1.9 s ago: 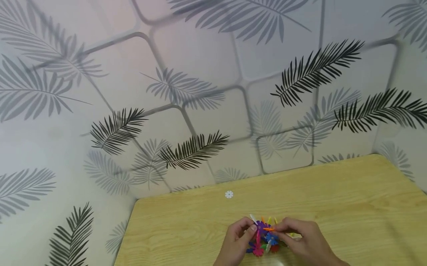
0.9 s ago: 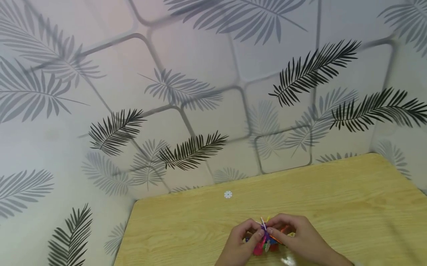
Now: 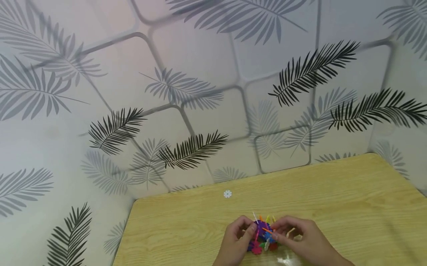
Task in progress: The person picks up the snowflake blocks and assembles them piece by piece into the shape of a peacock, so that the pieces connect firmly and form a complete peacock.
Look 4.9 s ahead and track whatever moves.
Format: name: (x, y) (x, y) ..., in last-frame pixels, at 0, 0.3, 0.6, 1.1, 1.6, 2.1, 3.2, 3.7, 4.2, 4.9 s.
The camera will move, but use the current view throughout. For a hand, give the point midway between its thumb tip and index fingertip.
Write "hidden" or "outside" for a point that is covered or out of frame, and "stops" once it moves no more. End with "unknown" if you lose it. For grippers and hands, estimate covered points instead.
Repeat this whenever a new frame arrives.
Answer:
small purple, pink, orange and white block assembly: (260, 228) (261, 228) (265, 228) (273, 228) (283, 229) (287, 228) (298, 225) (301, 243) (300, 244) (294, 243)
large multicolored snowflake block assembly: (268, 239) (268, 239) (268, 239) (268, 239) (268, 239) (270, 235) (266, 224) (261, 230) (265, 229) (259, 244)
left hand: (255, 219) (256, 219) (255, 218) (253, 217) (258, 212) (261, 212) (256, 207) (256, 210) (255, 210) (250, 216)
right hand: (268, 224) (268, 227) (271, 227) (282, 229) (290, 230) (293, 230) (300, 225) (295, 231) stops

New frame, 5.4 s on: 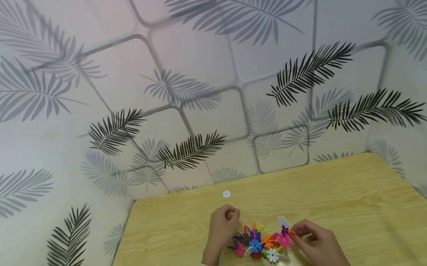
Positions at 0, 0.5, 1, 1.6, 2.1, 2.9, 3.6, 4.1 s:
white snowflake block: (227, 194) (227, 194) (225, 197) (258, 208) (261, 213) (264, 220) stops
small purple, pink, orange and white block assembly: (285, 231) (276, 224) (275, 226) (277, 228) (276, 229) stops
left hand: (239, 205) (226, 187) (225, 191) (253, 200) (258, 204) (262, 208) stops
right hand: (285, 226) (280, 222) (280, 225) (281, 226) (280, 226) (279, 227) (274, 221) (270, 218)

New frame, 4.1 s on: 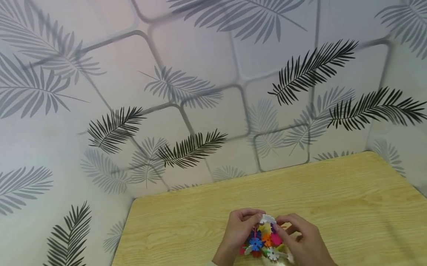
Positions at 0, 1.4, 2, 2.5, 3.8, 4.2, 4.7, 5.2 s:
white snowflake block: (264, 219) (265, 212) (267, 213) (271, 213) (278, 218) (280, 219) (283, 217) (276, 221)
small purple, pink, orange and white block assembly: (275, 230) (275, 223) (277, 224) (277, 224) (290, 229) (291, 231) (294, 229) (287, 229)
large multicolored snowflake block assembly: (258, 242) (258, 242) (258, 242) (258, 242) (258, 242) (259, 242) (262, 230) (264, 233)
left hand: (261, 207) (259, 200) (261, 200) (266, 200) (255, 212) (254, 211) (251, 206) (252, 210)
right hand: (270, 217) (271, 212) (273, 212) (275, 214) (284, 217) (286, 218) (289, 216) (281, 216)

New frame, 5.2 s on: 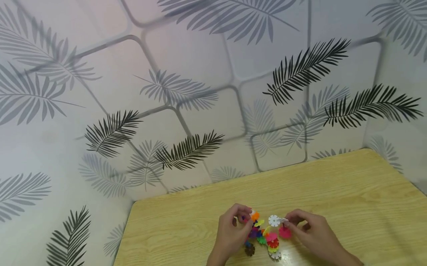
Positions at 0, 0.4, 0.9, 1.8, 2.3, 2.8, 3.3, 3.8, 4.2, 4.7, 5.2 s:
white snowflake block: (274, 221) (265, 227) (263, 225) (267, 227) (267, 228) (266, 229) (265, 230) (267, 231) (268, 231) (268, 231) hidden
small purple, pink, orange and white block assembly: (286, 228) (276, 232) (274, 231) (277, 234) (278, 235) (276, 235) (276, 236) (278, 238) (279, 238) (279, 236) hidden
left hand: (250, 210) (249, 213) (245, 212) (244, 214) (245, 215) (247, 220) (251, 223) (252, 224) (254, 224) (249, 219) unknown
right hand: (279, 215) (271, 220) (269, 219) (272, 220) stops

